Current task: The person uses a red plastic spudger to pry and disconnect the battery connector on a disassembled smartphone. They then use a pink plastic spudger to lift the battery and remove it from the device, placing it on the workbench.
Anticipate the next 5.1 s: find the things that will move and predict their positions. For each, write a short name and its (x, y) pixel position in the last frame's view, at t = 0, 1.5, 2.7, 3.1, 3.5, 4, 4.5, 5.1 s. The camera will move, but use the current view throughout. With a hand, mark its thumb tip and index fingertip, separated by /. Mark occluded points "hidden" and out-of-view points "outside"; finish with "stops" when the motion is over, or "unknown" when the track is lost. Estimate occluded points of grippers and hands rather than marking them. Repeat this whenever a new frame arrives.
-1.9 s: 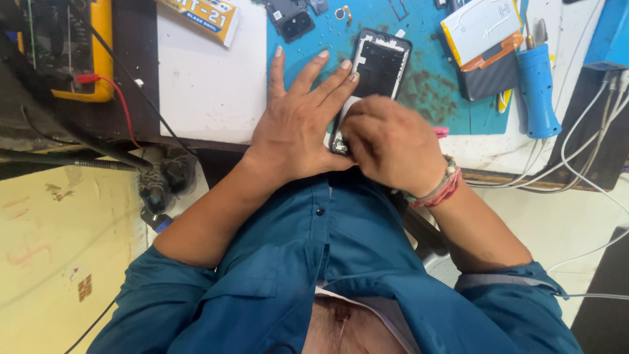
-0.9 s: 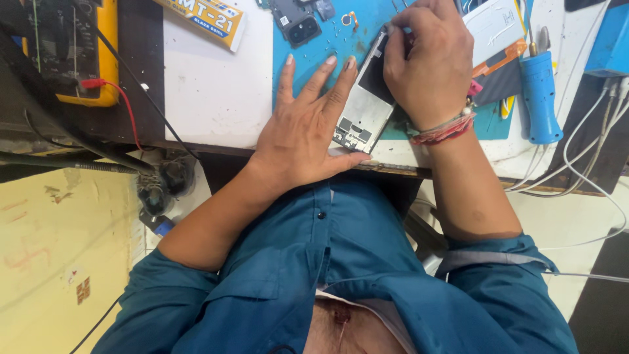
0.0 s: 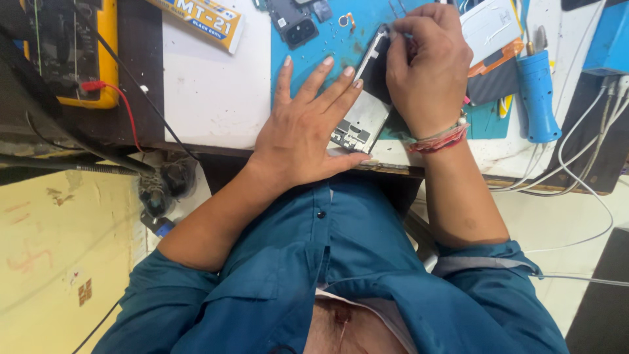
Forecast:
disassembled smartphone frame: (371, 93) (369, 95) (382, 86) (391, 99) stops
pink plastic spudger: (466, 100) (449, 108) hidden hidden hidden (420, 137) (420, 133) (435, 116)
left hand: (366, 159)/(357, 81) (367, 162)/(355, 83) (371, 160)/(351, 63) (346, 148)/(365, 41) (341, 147)/(323, 79) (338, 143)/(322, 89) stops
right hand: (403, 36)/(399, 32) (394, 35)/(392, 32) (404, 102)/(401, 97) (416, 105)/(418, 97) (355, 93)/(354, 87) (340, 92)/(337, 84) (341, 93)/(337, 86) (344, 117)/(338, 111)

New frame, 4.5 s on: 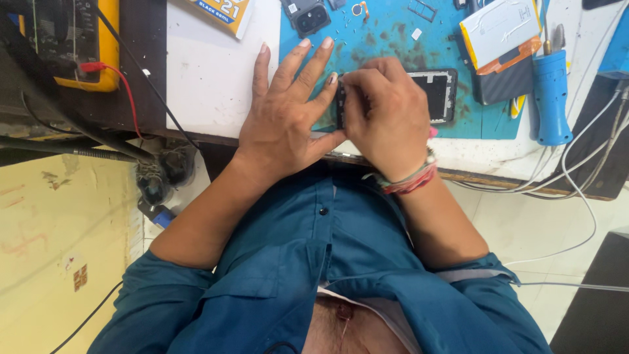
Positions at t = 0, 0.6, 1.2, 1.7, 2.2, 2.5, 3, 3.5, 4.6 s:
disassembled smartphone frame: (397, 98) (399, 98) (397, 102) (396, 105) (395, 114) (393, 114) (394, 117) (394, 119) (393, 105)
pink plastic spudger: (432, 132) (448, 115) (443, 119) (444, 125) (439, 111) (437, 124) (435, 108) (438, 98) (436, 135)
left hand: (347, 138)/(332, 80) (348, 138)/(332, 82) (348, 138)/(332, 82) (345, 138)/(335, 83) (344, 142)/(338, 85) (344, 139)/(339, 86) (347, 140)/(350, 76) (349, 141)/(348, 77) (349, 83)/(328, 62)
right hand: (352, 87)/(348, 79) (354, 112)/(349, 106) (354, 95)/(349, 90) (352, 115)/(347, 109) (354, 131)/(345, 125) (352, 131)/(342, 118) (352, 127)/(344, 118) (355, 128)/(349, 120) (419, 119)/(426, 115)

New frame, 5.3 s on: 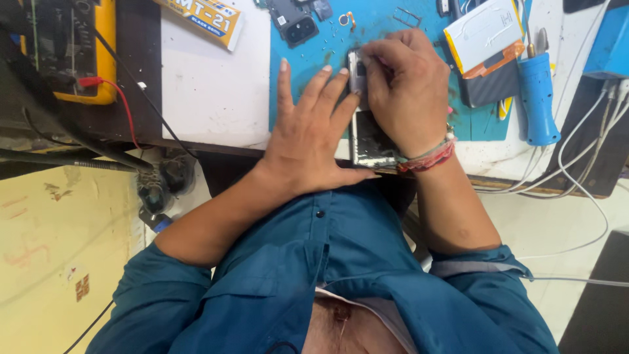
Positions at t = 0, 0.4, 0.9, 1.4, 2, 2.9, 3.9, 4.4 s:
disassembled smartphone frame: (375, 108) (374, 107) (373, 105) (373, 106) (374, 106) (373, 105) (410, 64) hidden
pink plastic spudger: (449, 110) (441, 107) (441, 107) (451, 91) (459, 97) (468, 129) hidden hidden
left hand: (374, 177)/(354, 92) (369, 180)/(354, 92) (367, 175)/(353, 91) (363, 173)/(353, 90) (366, 176)/(348, 69) (362, 176)/(349, 79) (350, 158)/(324, 66) (343, 130)/(363, 61)
right hand: (369, 58)/(369, 51) (366, 54)/(363, 44) (364, 55)/(360, 46) (372, 55)/(364, 52) (371, 100)/(363, 97) (385, 137)/(374, 129) (420, 95)/(433, 95) (393, 121)/(370, 110)

